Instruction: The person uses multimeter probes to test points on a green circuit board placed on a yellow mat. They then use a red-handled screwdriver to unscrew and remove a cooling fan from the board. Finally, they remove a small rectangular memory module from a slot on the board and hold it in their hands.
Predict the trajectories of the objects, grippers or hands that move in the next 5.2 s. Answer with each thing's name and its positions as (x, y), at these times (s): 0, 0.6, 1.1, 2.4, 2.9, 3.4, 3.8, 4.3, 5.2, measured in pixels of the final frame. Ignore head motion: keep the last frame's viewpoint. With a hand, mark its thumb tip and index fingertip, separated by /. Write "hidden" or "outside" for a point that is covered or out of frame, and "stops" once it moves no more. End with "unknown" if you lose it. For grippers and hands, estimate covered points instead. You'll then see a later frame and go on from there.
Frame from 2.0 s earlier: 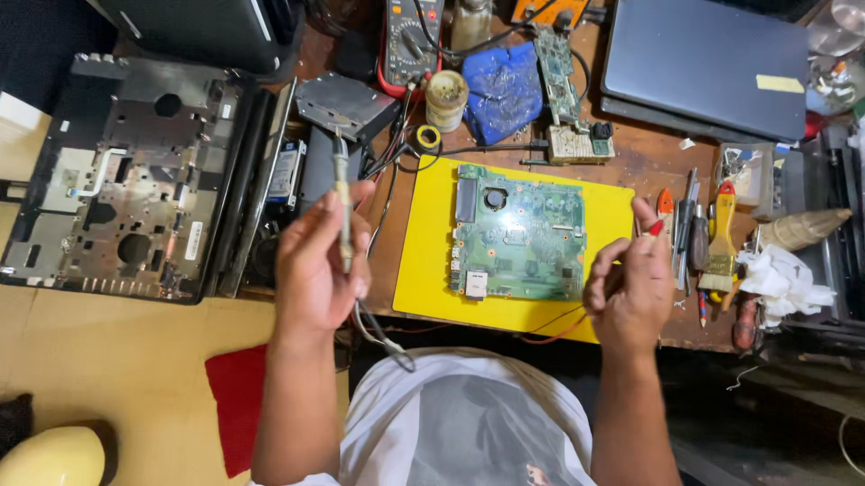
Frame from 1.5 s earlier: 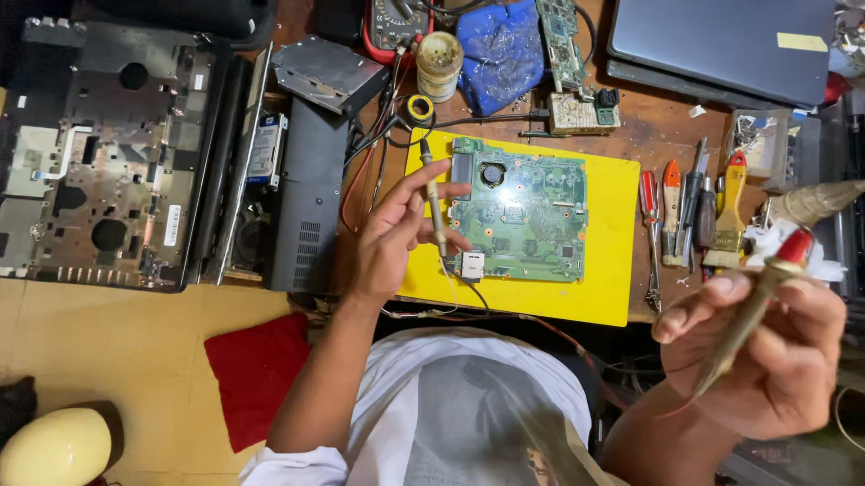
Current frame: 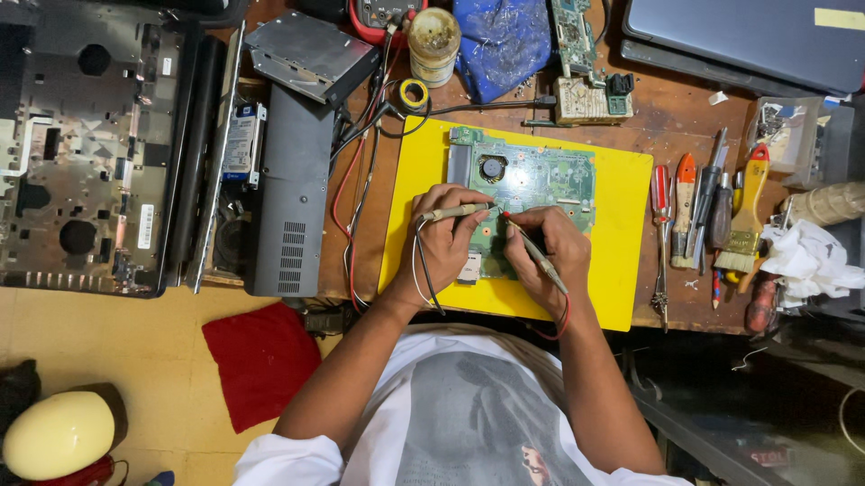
left hand: (485, 209)/(488, 200) (486, 208)/(488, 203) (486, 207)/(488, 203) (476, 207)/(481, 207) stops

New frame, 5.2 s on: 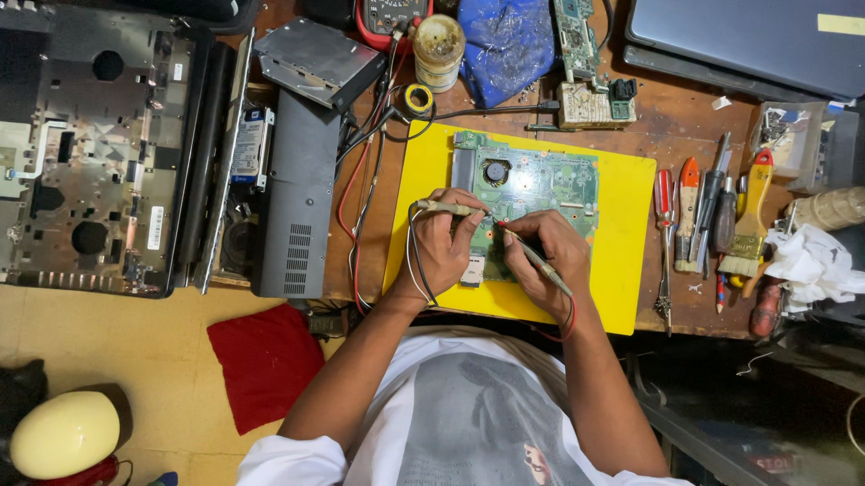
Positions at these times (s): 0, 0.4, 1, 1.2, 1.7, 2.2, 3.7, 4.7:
multimeter probe with black lead: (450, 208) (449, 208) (450, 212) (448, 216) (433, 216) (478, 240) (529, 267) (402, 262)
multimeter probe with red lead: (537, 259) (537, 259) (630, 271) (653, 288) (648, 288) (629, 295) (621, 311) (615, 307)
left hand: (479, 208)/(481, 211) (477, 210)/(479, 214) (479, 211)/(484, 208) (478, 211)/(485, 207) (461, 202)/(461, 195) (505, 228)/(510, 218) (551, 270)/(551, 266) (437, 252)/(439, 251)
right hand: (510, 235)/(508, 230) (508, 235)/(507, 229) (627, 242)/(630, 223) (635, 249)/(647, 232) (625, 252)/(627, 235) (613, 256)/(615, 241) (584, 275)/(585, 264) (570, 273)/(564, 273)

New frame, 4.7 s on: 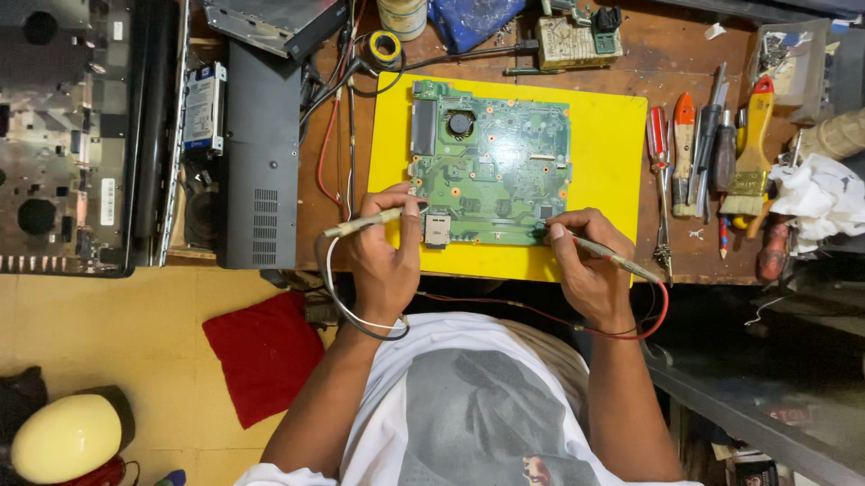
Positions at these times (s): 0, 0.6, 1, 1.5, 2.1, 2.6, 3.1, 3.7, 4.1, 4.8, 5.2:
multimeter probe with black lead: (374, 219) (417, 199) (423, 185) (431, 165) (421, 187) (422, 189) (423, 189) (423, 189) (422, 177) (418, 229) (417, 238)
multimeter probe with red lead: (608, 254) (611, 255) (611, 253) (618, 261) (625, 249) (623, 242) (627, 244) (625, 242) (633, 235) (656, 217) (612, 202)
left hand: (411, 204)/(414, 204) (444, 196)/(439, 192) (446, 186)/(442, 189) (451, 174)/(413, 120) (447, 181)/(420, 137) (447, 180)/(423, 141) (447, 180)/(425, 141) (446, 180)/(423, 140) (446, 180)/(412, 127) (470, 211)/(416, 137) (459, 214)/(403, 147)
right hand: (558, 222)/(552, 223) (560, 221)/(553, 222) (567, 220)/(553, 224) (585, 225)/(581, 214) (573, 221)/(566, 227) (572, 218)/(565, 225) (573, 220)/(564, 227) (569, 220)/(563, 230) (581, 215)/(566, 220) (644, 197)/(639, 160) (593, 162)/(603, 152)

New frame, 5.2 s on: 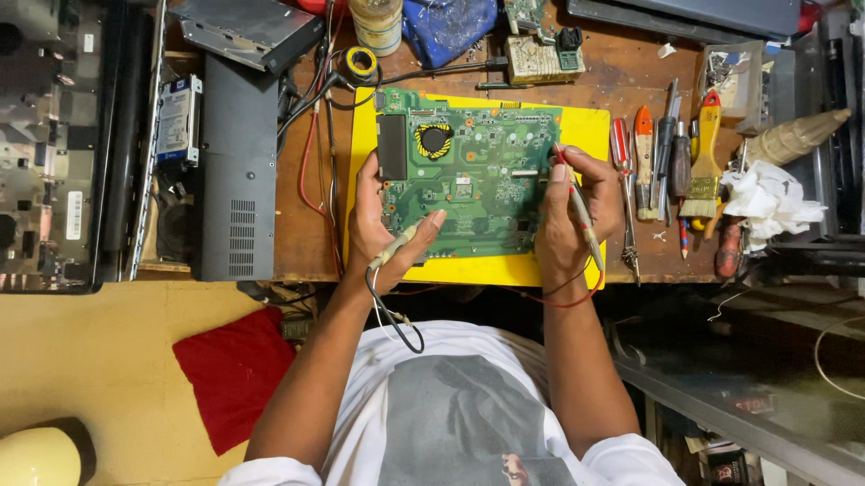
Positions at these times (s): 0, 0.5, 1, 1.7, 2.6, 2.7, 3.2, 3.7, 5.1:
multimeter probe with red lead: (580, 207) (582, 213) (579, 208) (575, 202) (576, 201) (576, 201) (579, 203) (579, 202) (525, 196)
right hand: (561, 169)/(570, 160) (560, 167)/(564, 160) (558, 165)/(560, 156) (551, 162)/(555, 150) (557, 162)/(560, 145) (556, 162)/(560, 145) (557, 163)/(561, 145) (556, 161)/(560, 145) (496, 154)/(508, 151)

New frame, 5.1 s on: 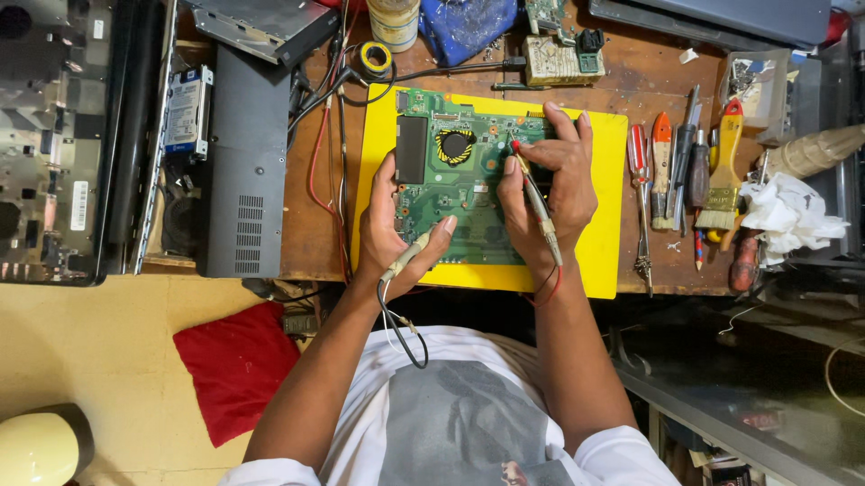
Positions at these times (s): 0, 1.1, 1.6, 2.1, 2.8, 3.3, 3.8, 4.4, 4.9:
multimeter probe with red lead: (538, 203) (535, 200) (535, 202) (485, 211) (481, 202) (482, 203) (482, 203) (473, 202) (470, 198)
right hand: (511, 158)/(523, 155) (508, 157)/(521, 153) (509, 158)/(521, 154) (456, 165)/(467, 160) (452, 157)/(464, 151) (455, 157)/(464, 151) (453, 156)/(464, 152) (437, 161)/(450, 152) (435, 157)/(441, 146)

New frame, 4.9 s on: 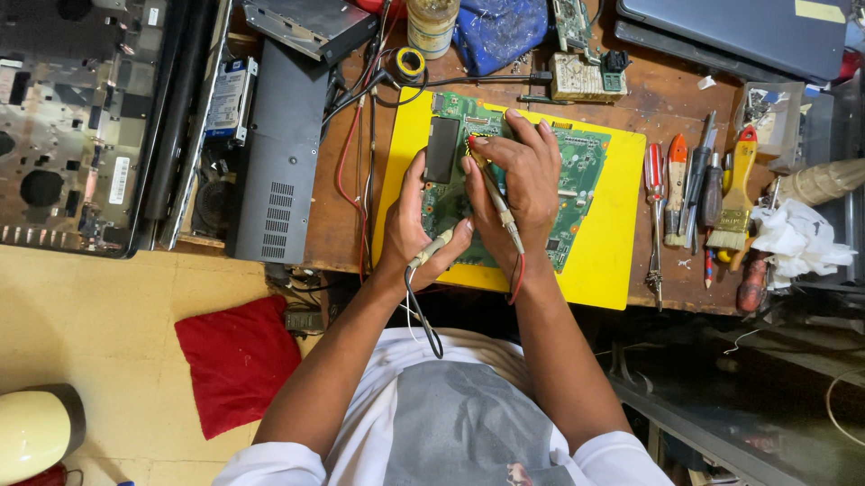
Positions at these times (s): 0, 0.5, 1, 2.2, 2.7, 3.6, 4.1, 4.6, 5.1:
multimeter probe with red lead: (497, 197) (497, 197) (498, 197) (507, 167) (496, 155) stops
right hand: (466, 155)/(474, 145) (466, 155)/(474, 144) (467, 156)/(475, 146) (458, 134)/(465, 124) (447, 124)/(452, 113) stops

